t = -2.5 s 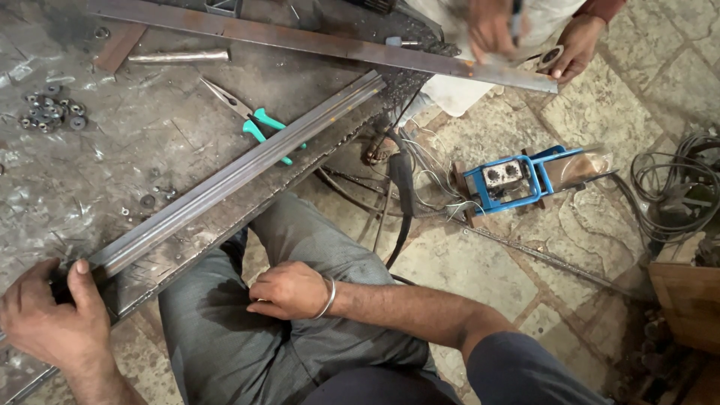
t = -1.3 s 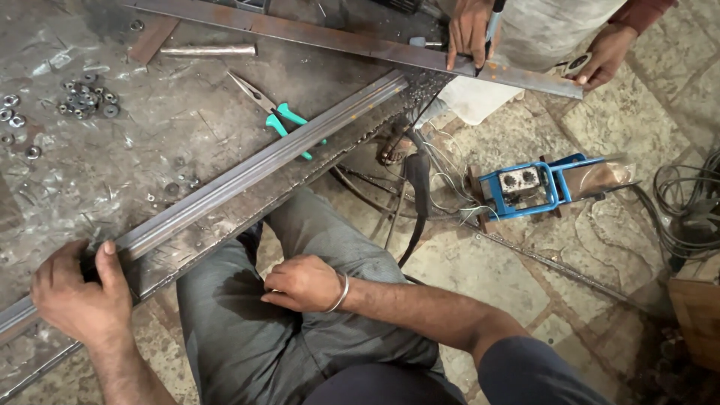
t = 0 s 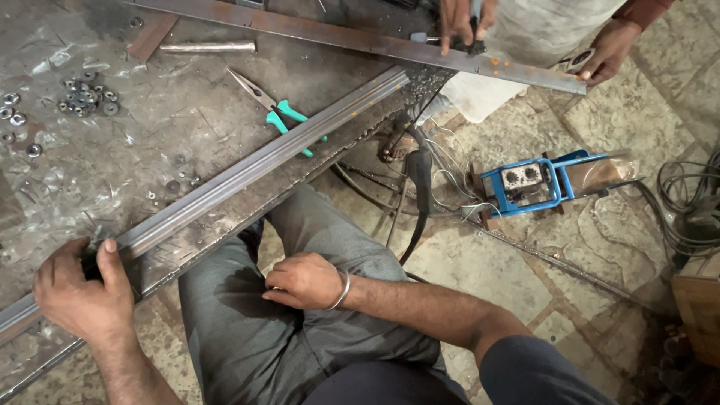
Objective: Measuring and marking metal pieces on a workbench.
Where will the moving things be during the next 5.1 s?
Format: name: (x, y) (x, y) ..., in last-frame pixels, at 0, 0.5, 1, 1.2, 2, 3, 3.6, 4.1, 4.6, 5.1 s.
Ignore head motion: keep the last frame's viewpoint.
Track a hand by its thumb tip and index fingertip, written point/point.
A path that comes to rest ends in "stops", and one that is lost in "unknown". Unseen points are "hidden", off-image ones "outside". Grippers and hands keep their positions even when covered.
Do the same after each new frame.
left hand: (110, 258)/(89, 258) (110, 249)/(90, 245) (119, 235)/(93, 237) (118, 235)/(92, 236) (119, 236)/(92, 234) (113, 239)/(83, 236) stops

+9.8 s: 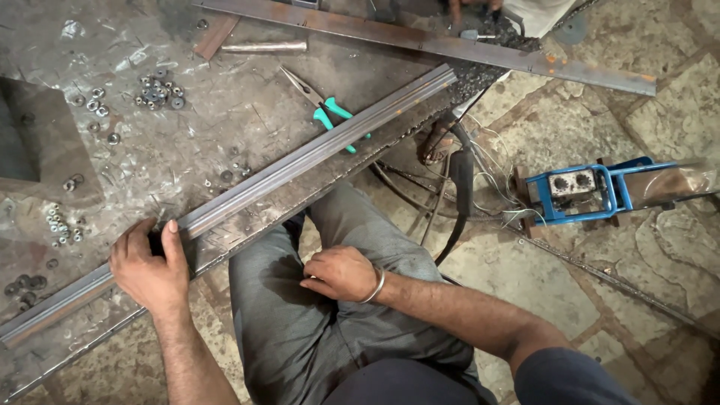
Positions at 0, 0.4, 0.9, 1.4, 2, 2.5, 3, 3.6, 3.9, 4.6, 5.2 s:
left hand: (171, 224)/(154, 226) (173, 229)/(156, 231) (167, 236)/(151, 235) (167, 235)/(151, 234) (169, 233)/(153, 232) (170, 225)/(155, 225) (169, 224)/(154, 224) (172, 215)/(149, 213) stops
right hand: (304, 286)/(313, 276) (304, 286)/(311, 276) (305, 286)/(312, 276) (304, 285)/(313, 276) (305, 284)/(312, 273) (305, 284)/(312, 273) (301, 275)/(303, 266) (304, 271)/(310, 263) (307, 270)/(314, 262) stops

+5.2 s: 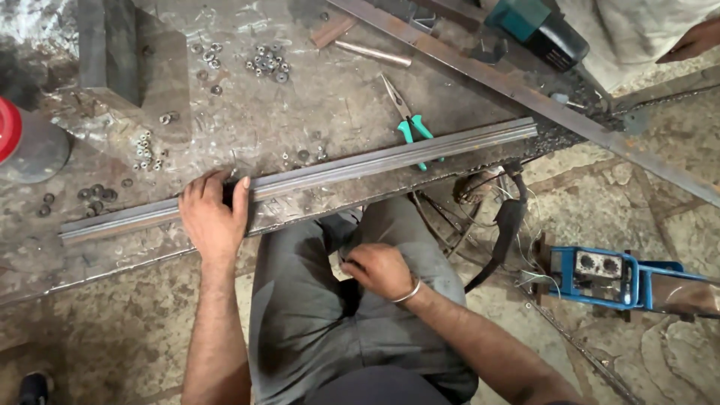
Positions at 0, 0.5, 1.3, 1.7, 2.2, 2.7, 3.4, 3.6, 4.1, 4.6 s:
left hand: (246, 181)/(227, 173) (246, 182)/(227, 173) (255, 186)/(238, 180) (247, 183)/(230, 182) (247, 180)/(227, 170) (220, 200)/(209, 191) (309, 269)/(301, 262) (257, 226)/(255, 217) (215, 163)/(184, 142) (226, 160)/(199, 147)
right hand: (343, 269)/(353, 264) (342, 268)/(351, 263) (349, 271)/(356, 266) (349, 272)/(356, 266) (329, 239)/(337, 230) (330, 233)/(331, 233) (431, 142)/(427, 146) (368, 189)/(369, 192) (338, 217)/(341, 220) (325, 227)/(328, 225)

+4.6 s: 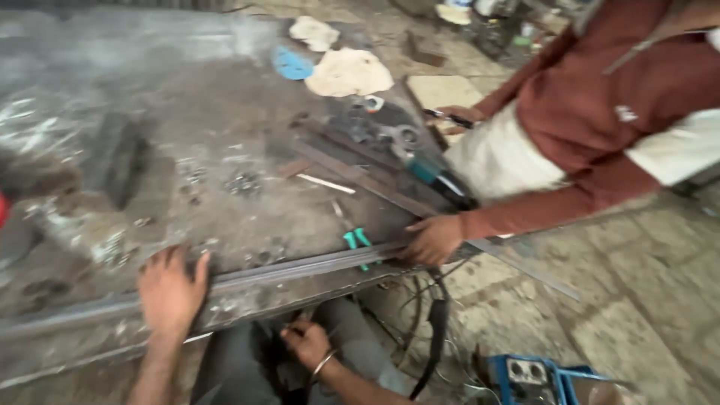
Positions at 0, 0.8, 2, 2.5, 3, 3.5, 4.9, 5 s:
bundle of long steel bars: (231, 280) (252, 275) (391, 207) stops
left hand: (206, 258)/(183, 246) (209, 258)/(196, 256) (222, 257)/(204, 241) (223, 262)/(205, 247) (230, 263)/(216, 251) (229, 263)/(217, 255) (219, 267)/(203, 263) (217, 268)/(201, 263)
right hand: (283, 332)/(284, 333) (286, 331)/(291, 328) (292, 328)/(298, 328) (298, 323)/(301, 322) (297, 327)/(299, 324) (297, 325)/(299, 322) stops

